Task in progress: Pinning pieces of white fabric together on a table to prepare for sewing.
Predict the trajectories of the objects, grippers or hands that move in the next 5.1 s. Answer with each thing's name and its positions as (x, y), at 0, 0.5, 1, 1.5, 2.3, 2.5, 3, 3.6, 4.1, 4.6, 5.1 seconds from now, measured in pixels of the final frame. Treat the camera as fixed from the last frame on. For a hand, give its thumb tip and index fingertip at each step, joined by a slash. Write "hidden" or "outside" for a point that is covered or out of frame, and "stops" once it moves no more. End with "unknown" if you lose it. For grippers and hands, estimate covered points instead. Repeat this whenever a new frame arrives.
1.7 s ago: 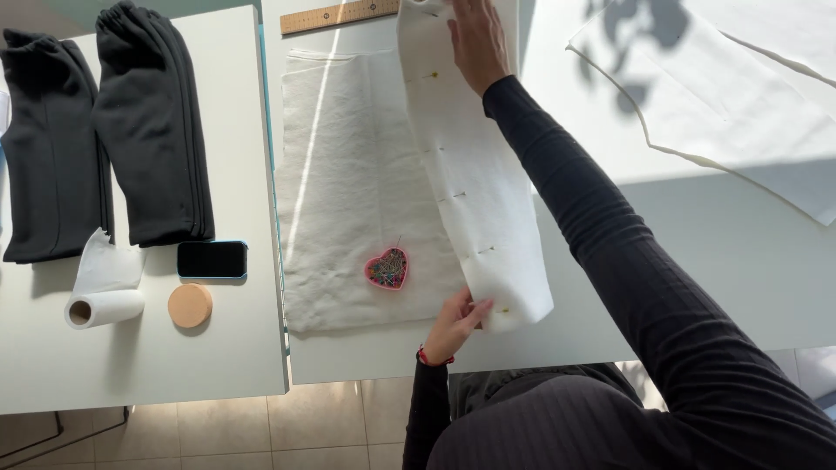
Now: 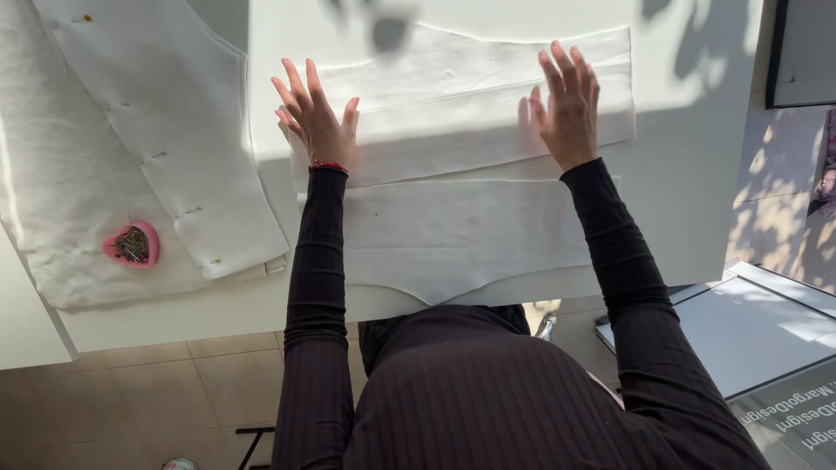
white cut fabric piece: (457, 104) (483, 120) (461, 229) (456, 217) (466, 232) (474, 231) (471, 226) (475, 231) (474, 225) (476, 224) (493, 224)
left hand: (359, 103)/(310, 63) (310, 109)/(299, 103) (316, 269)/(293, 256) (323, 256)/(281, 239) (311, 243)/(303, 227) (303, 236)/(299, 220) (298, 220)/(283, 212) (302, 209)/(296, 215) (317, 208)/(302, 213) (310, 211)/(296, 216) (311, 229)/(304, 232)

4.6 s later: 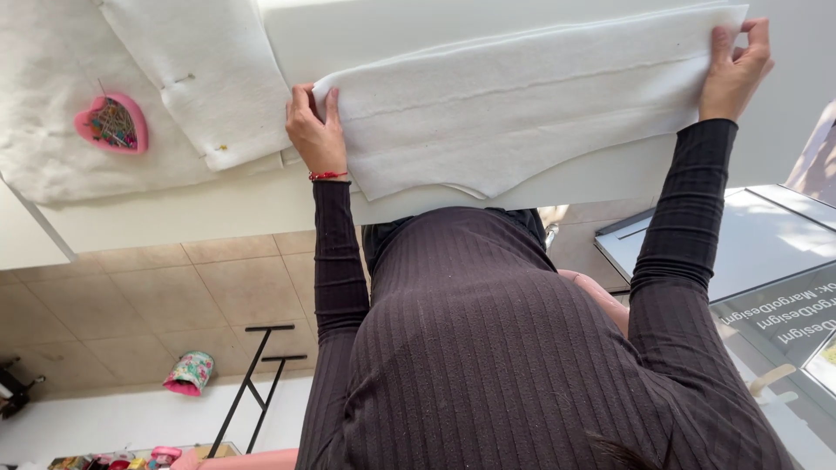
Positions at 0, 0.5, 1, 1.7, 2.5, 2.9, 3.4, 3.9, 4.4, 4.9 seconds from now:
white cut fabric piece: (522, 107) (537, 111) (529, 109) (531, 107) (534, 113) (533, 108) (528, 108) (531, 121) (483, 106) (527, 93)
white cut fabric piece: (516, 37) (516, 37) (516, 37) (516, 37) (516, 37) (516, 37) (516, 37) (516, 37) (424, 204) (481, 185)
pink heart-shaped pin holder: (111, 124) (111, 124) (111, 124) (111, 124) (111, 124) (111, 124) (111, 124) (111, 124) (111, 124) (182, 136)
left hand: (332, 89)/(316, 96) (334, 112)/(326, 117) (327, 116)/(321, 125) (342, 131)/(339, 144) (369, 127)/(334, 129) (365, 128)/(341, 137) (359, 129)/(336, 129) (350, 129)/(343, 132) (362, 149)/(359, 146) (417, 138)/(397, 120)
right hand: (716, 32)/(727, 38) (742, 22)/(748, 33) (729, 30)/(748, 21) (735, 26)/(750, 21) (741, 24)/(757, 33) (756, 3)/(766, 21) (734, 5)/(744, 22) (621, 58)/(665, 11) outside (216, 153)/(149, 119)

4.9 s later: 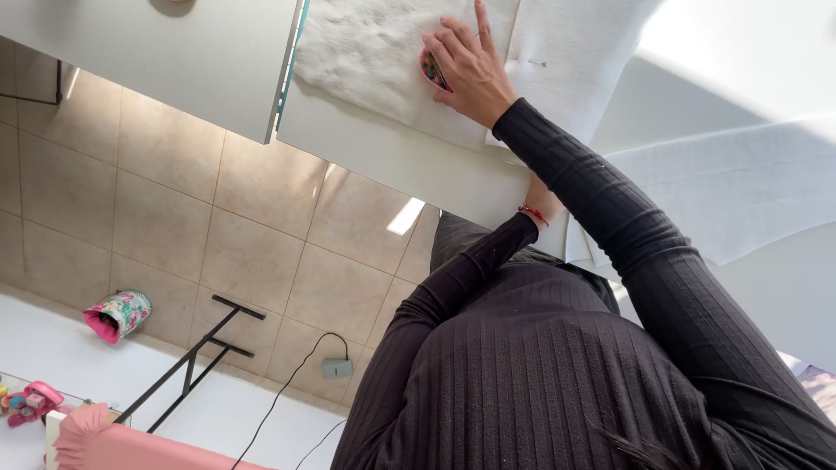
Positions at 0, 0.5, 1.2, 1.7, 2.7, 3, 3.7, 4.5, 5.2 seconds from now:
white cut fabric piece: (718, 189) (721, 185) (706, 170) (702, 172) (708, 195) (672, 201) (684, 205) (694, 208) (697, 208)
white cut fabric piece: (576, 245) (558, 243) (554, 239) (549, 235) (556, 240) (541, 236) (559, 241) stops
pink heart-shaped pin holder: (435, 68) (444, 87) (483, 103) stops
yellow-headed sewing pin: hidden hidden hidden (624, 125) (687, 212) (665, 240) (690, 230) (642, 193) (643, 194)
left hand: (580, 180)/(574, 157) (563, 174)/(555, 179) (556, 158)/(560, 160) (557, 155)/(556, 155) (584, 169)/(589, 154) (592, 167)/(599, 158) (596, 165)/(590, 161) (591, 171)/(594, 154) (589, 177)/(590, 171)
right hand: (440, 98)/(430, 38) (458, 107)/(431, 61) (513, 64)/(519, 58) (626, 114)/(620, 116) (641, 219)/(638, 216) (628, 245)/(621, 245) (642, 230)/(639, 230) (598, 194)/(595, 189) (595, 202)/(596, 204)

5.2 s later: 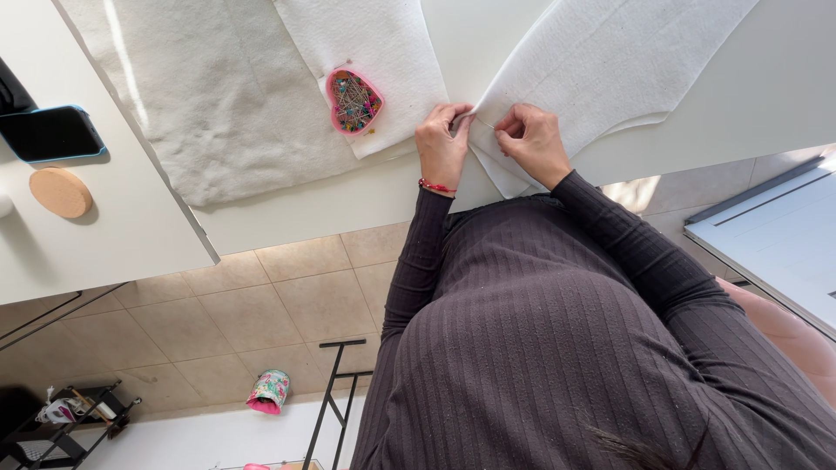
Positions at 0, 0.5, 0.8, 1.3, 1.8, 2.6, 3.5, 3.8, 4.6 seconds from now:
white cut fabric piece: (607, 72) (606, 66) (607, 63) (577, 59) (512, 49) (554, 6) (548, 13) (521, 42) (523, 46)
white cut fabric piece: (507, 181) (505, 180) (506, 181) (492, 185) (546, 166) (544, 169) (551, 178) (542, 177) (518, 174)
yellow-headed sewing pin: (489, 125) (481, 132) (481, 133) (462, 165) stops
red-headed sewing pin: hidden hidden hidden hidden hidden hidden (325, 42) (432, 36) (465, 119)
left hand: (472, 115)/(469, 107) (467, 115)/(464, 108) (471, 120)/(472, 111) (446, 128)/(444, 117) (455, 107)/(458, 97) (481, 99)/(469, 92) (477, 107)/(474, 96) (463, 111)/(463, 102) (465, 121)/(460, 121)
right hand: (499, 132)/(502, 132) (493, 133)/(494, 129) (494, 133)/(493, 128) (592, 15)/outside unknown

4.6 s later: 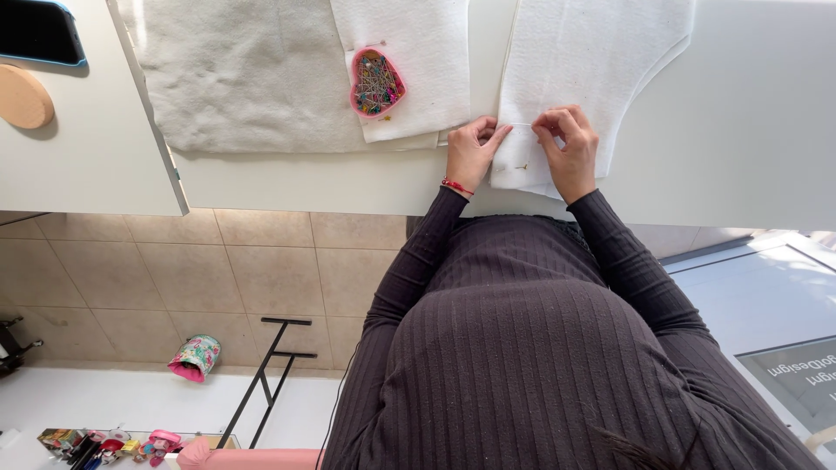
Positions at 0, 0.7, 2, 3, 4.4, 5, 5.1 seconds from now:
white cut fabric piece: (585, 72) (586, 73) (561, 52) (583, 12) (549, 51) (557, 52) (557, 44)
dark red-headed sewing pin: hidden hidden hidden hidden (558, 11) (529, 56) (512, 60)
left hand: (510, 127)/(502, 126) (514, 127)/(511, 122) (510, 64)/(496, 64) (523, 53)/(518, 69) (501, 56)/(489, 66) stops
right hand: (537, 124)/(539, 121) (532, 126)/(532, 122) (525, 74)/(533, 61) (367, 69)/(358, 58) (566, 2)/outside (552, 50)/(548, 47) (530, 61)/(525, 55)

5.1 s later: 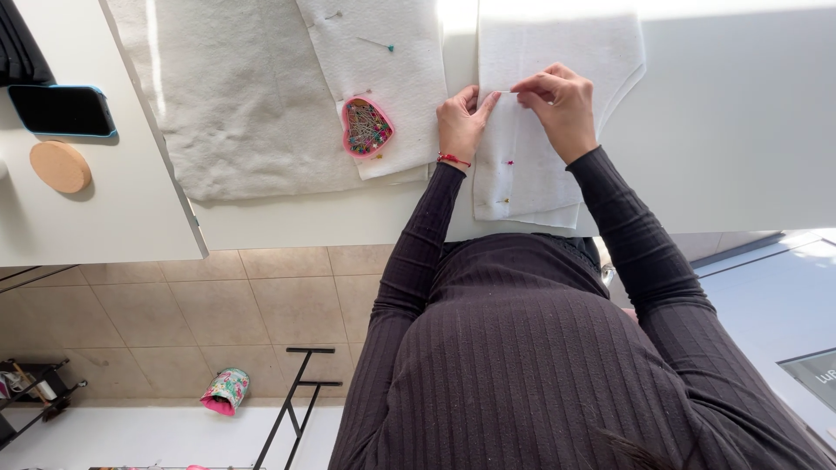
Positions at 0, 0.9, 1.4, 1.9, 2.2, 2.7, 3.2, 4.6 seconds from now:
white cut fabric piece: (549, 72) (548, 66) (552, 64) (553, 64) (548, 63) (549, 63) (553, 77) (529, 81)
teal-headed sewing pin: (380, 44) (380, 44) (380, 44) (380, 44) (380, 44) (380, 40) (466, 1) (495, 30)
left hand: (499, 92)/(490, 96) (493, 95)/(489, 94) (495, 96)/(489, 94) (501, 104)/(505, 100) (487, 106)/(489, 103) (492, 70)/(481, 65) (480, 37)/(474, 35) (475, 34)/(475, 20)
right hand: (523, 90)/(517, 86) (523, 97)/(516, 93) (523, 95)/(519, 90) (524, 99)/(522, 94) (525, 102)/(528, 88) (397, 49)/(401, 27) (465, 1)/outside (503, 27)/(499, 23)

